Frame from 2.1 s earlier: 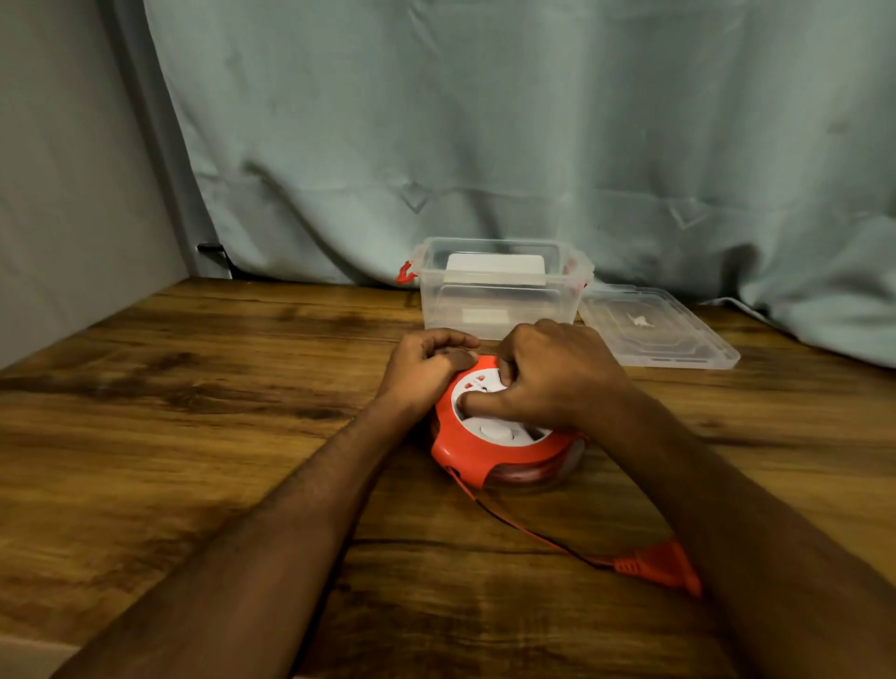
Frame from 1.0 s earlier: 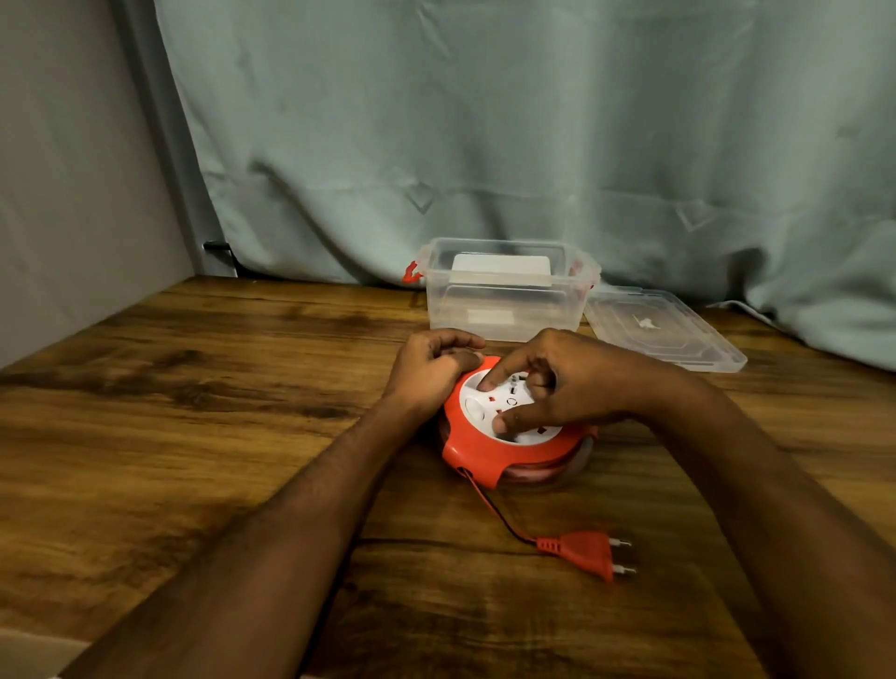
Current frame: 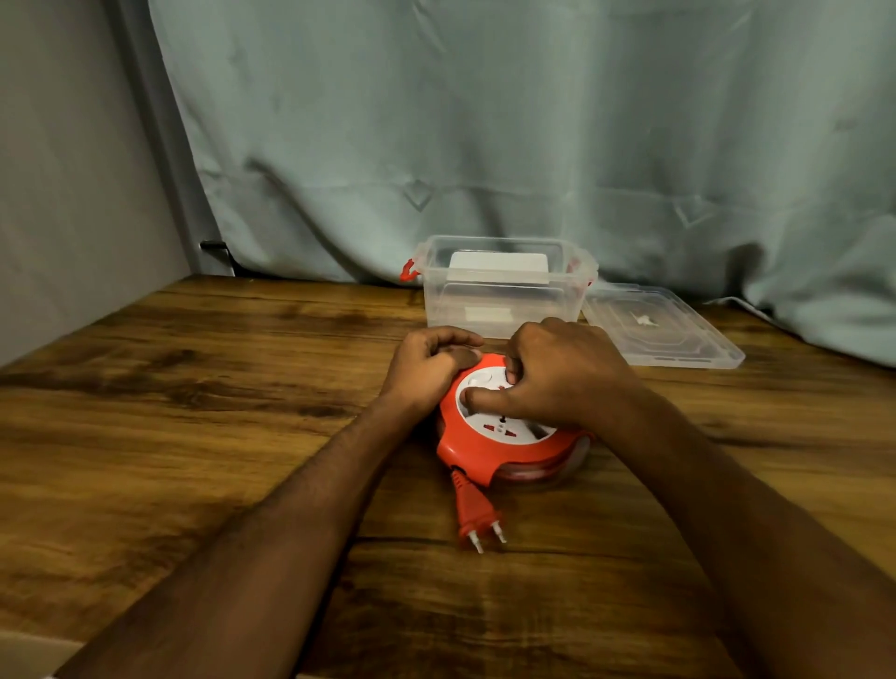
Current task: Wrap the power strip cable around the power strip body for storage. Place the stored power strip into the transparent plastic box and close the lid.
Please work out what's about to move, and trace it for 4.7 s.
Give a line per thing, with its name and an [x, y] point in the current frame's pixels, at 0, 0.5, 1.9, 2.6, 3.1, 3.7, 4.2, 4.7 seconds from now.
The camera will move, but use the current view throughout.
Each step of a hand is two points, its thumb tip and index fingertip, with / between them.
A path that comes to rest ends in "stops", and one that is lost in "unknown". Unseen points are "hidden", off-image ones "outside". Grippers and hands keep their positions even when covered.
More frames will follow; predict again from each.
round red and white power strip reel: [510, 419] [504, 417] [513, 477] [513, 477] [513, 477] [511, 482] [539, 312] [452, 306]
transparent plastic box with red latches: [503, 286] [503, 286] [503, 286] [503, 296] [482, 342] [483, 344] [435, 349] [480, 354]
left hand: [472, 355]/[482, 343] [466, 357]/[478, 343] [434, 340]/[422, 307] [427, 355]/[434, 270] [403, 376]/[383, 305] [399, 358]/[377, 308] [390, 338]/[375, 297] [393, 337]/[374, 297]
right hand: [461, 393]/[513, 370] [459, 372]/[516, 350] [553, 315]/[596, 279] [556, 332]/[584, 304] [571, 375]/[589, 351] [536, 456]/[561, 453] [552, 255]/[547, 188] [444, 269]/[416, 225]

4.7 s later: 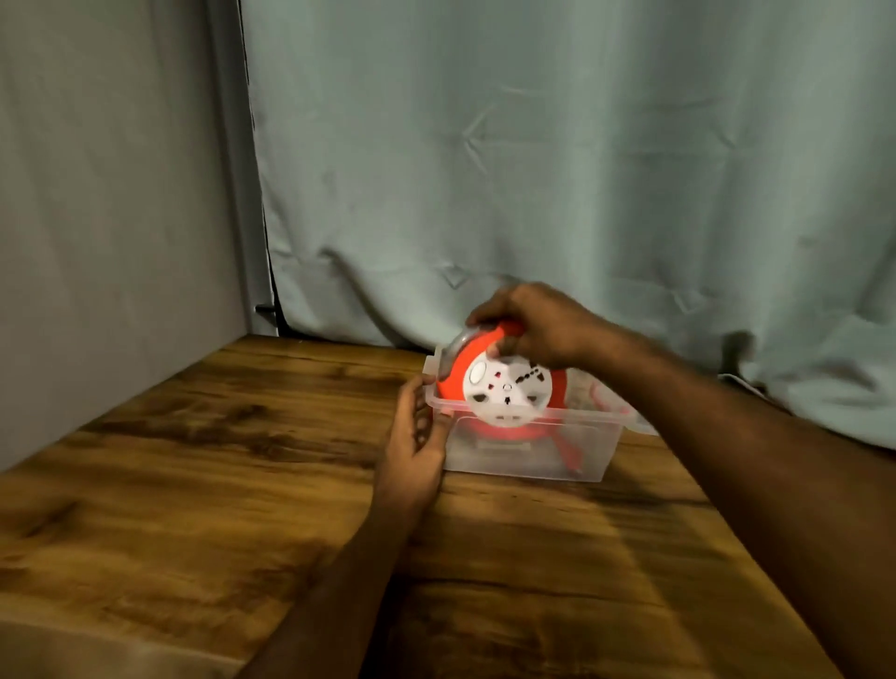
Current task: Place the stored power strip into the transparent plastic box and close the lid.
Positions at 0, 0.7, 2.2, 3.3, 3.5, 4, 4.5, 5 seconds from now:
round red and white power strip reel: [504, 385] [503, 409] [512, 414] stops
transparent plastic lid: [640, 421] [640, 421] [599, 286] [540, 384] stops
left hand: [452, 406]/[436, 372] [447, 413]/[435, 376] [420, 388]/[435, 370] [439, 389]/[432, 371] [441, 390]/[437, 376] [496, 343]/[480, 303] [493, 364]/[476, 341] [495, 363]/[477, 341]
right hand: [493, 353]/[470, 316] [506, 378]/[487, 348] [711, 291]/[678, 285] [565, 364]/[606, 360] [571, 355]/[603, 364] [571, 362]/[591, 361] [581, 370]/[619, 381] [597, 369]/[627, 383]

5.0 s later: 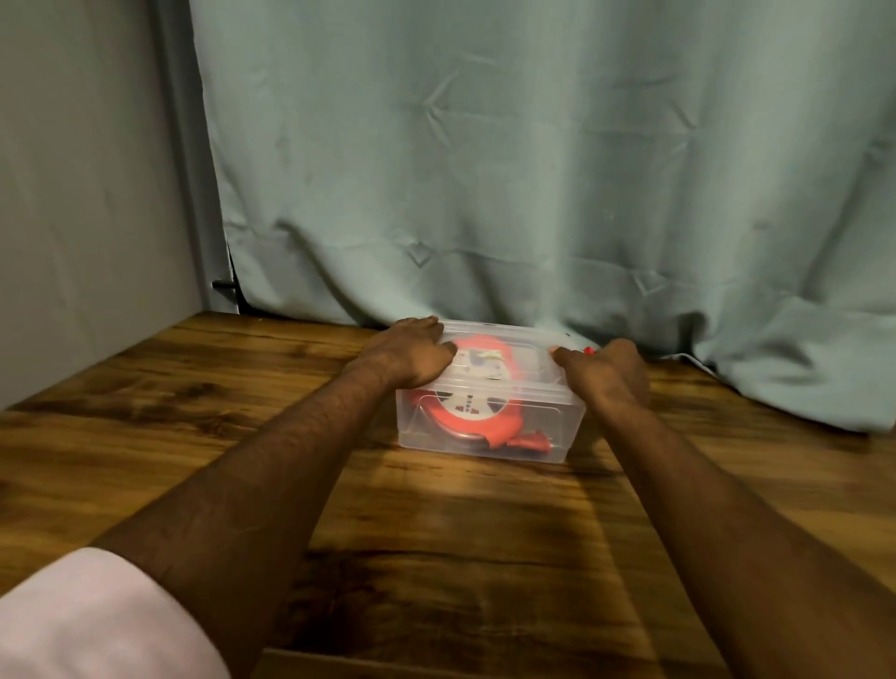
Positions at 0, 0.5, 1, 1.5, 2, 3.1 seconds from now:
round red and white power strip reel: [472, 391] [472, 391] [472, 391] [472, 391] [480, 391] [474, 332]
transparent plastic box with red latches: [489, 410] [489, 411] [487, 410] [489, 409] [492, 410] [483, 343]
transparent plastic lid: [494, 360] [492, 360] [487, 358] [489, 359] [494, 357] [485, 303]
left hand: [453, 340]/[438, 318] [435, 332]/[417, 301] [420, 346]/[399, 346] [410, 344]/[406, 346] [442, 430]/[432, 374] [455, 375]/[441, 302]
right hand: [555, 347]/[584, 361] [566, 353]/[560, 313] [562, 351]/[547, 337] [561, 352]/[546, 338] [556, 408]/[565, 381] [499, 378]/[535, 314]

